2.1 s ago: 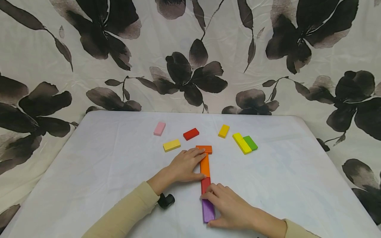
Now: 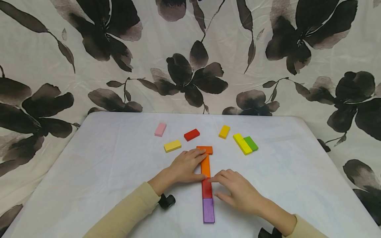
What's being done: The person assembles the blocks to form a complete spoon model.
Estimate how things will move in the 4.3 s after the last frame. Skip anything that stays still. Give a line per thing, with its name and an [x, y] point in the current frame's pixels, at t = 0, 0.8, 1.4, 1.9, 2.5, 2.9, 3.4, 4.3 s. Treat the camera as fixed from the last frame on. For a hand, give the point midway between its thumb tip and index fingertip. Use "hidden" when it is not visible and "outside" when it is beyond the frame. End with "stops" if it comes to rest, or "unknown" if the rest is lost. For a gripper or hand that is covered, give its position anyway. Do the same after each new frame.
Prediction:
long yellow block: [243, 144] [243, 144] [243, 144] [242, 143] [241, 143] [241, 143] [242, 143] [229, 135]
right hand: [204, 187] [221, 152] [232, 145] [236, 145] [236, 146] [236, 146] [236, 146] [224, 137]

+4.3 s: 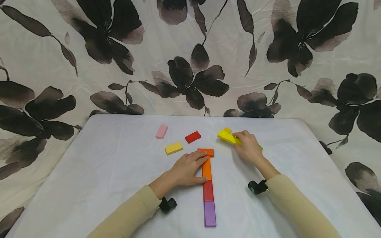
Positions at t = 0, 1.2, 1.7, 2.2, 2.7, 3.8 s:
long yellow block: [230, 138] [208, 142] [206, 144] stops
right hand: [225, 139] [204, 141] stops

